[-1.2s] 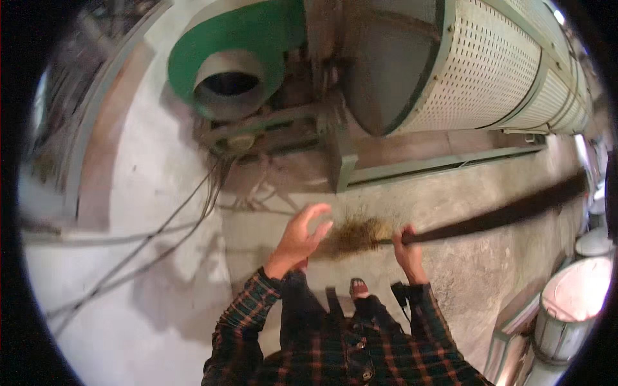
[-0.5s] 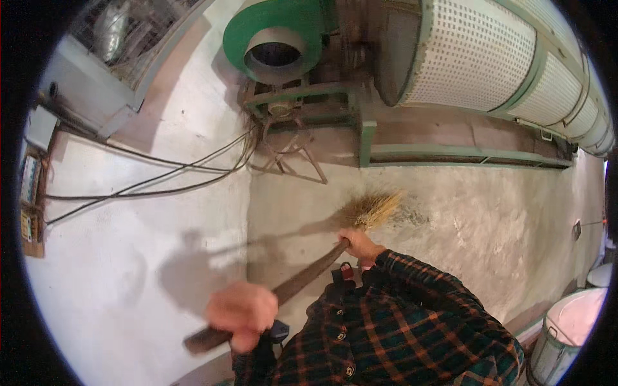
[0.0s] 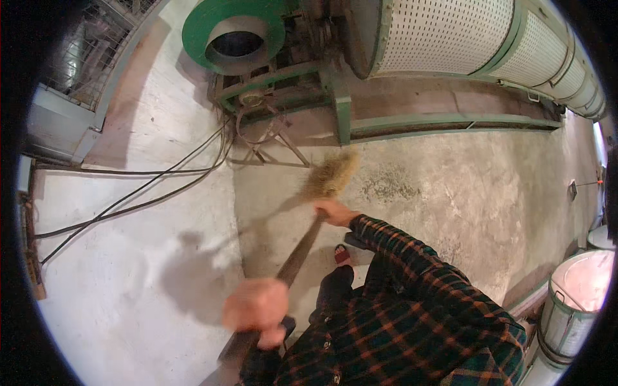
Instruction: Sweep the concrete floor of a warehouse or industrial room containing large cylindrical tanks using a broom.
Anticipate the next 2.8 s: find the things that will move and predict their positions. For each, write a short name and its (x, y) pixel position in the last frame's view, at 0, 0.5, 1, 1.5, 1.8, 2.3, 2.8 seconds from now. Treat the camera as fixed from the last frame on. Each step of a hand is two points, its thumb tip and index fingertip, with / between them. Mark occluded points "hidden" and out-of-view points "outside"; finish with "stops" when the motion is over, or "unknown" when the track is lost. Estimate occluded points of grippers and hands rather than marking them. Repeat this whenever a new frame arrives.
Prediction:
straw broom with wooden handle: (320, 217) (435, 207) (418, 186) (454, 214) (393, 192) (470, 219) (363, 249)
left hand: (280, 344)/(269, 327) (386, 276)/(378, 276) (415, 272)/(399, 269) outside outside/(303, 383) (377, 256)/(375, 262) unknown
right hand: (319, 217)/(318, 211) (419, 207)/(426, 206) (405, 191)/(406, 188) (419, 215)/(427, 215) (367, 193)/(369, 190) (456, 216)/(459, 214) (343, 272)/(332, 268)

